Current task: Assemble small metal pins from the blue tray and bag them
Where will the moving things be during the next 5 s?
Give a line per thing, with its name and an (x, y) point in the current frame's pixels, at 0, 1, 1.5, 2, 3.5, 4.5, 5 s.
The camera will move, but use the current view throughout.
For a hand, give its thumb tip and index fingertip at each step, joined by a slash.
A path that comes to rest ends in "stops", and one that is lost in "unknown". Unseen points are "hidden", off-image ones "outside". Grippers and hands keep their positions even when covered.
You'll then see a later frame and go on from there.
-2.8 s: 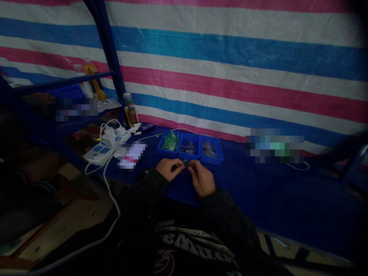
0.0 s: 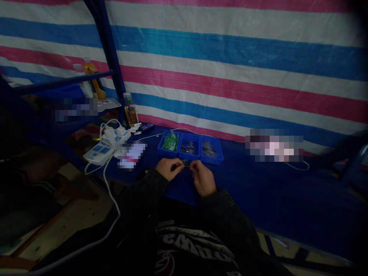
left hand: (184, 167)/(183, 168) (185, 169)/(185, 169) (185, 168)/(185, 169) (184, 166)/(183, 167) (175, 163)/(174, 163) (185, 168)/(185, 168) (184, 171)/(185, 170)

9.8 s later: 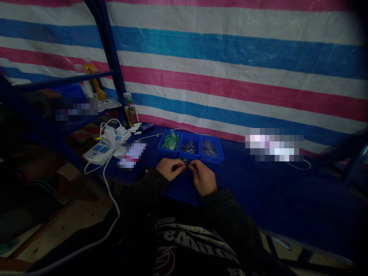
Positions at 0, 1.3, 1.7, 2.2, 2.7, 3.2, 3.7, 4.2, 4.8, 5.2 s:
small metal pin: (188, 166) (188, 166) (187, 168) (187, 167) (195, 155) hidden hidden hidden hidden hidden
left hand: (185, 168)/(186, 169) (185, 167)/(185, 168) (185, 170)/(186, 171) (185, 169)/(186, 169) (180, 162)/(179, 163) (182, 166)/(180, 165) (183, 169)/(182, 167) (185, 167)/(187, 164) (185, 171)/(187, 169) (185, 171)/(186, 170)
right hand: (192, 167)/(190, 168) (193, 167)/(190, 169) (190, 169)/(187, 171) (190, 168)/(188, 169) (198, 155)/(197, 156) (191, 166)/(189, 164) (189, 170)/(185, 167) (188, 170)/(186, 169) (188, 170)/(184, 167) (188, 169)/(187, 166)

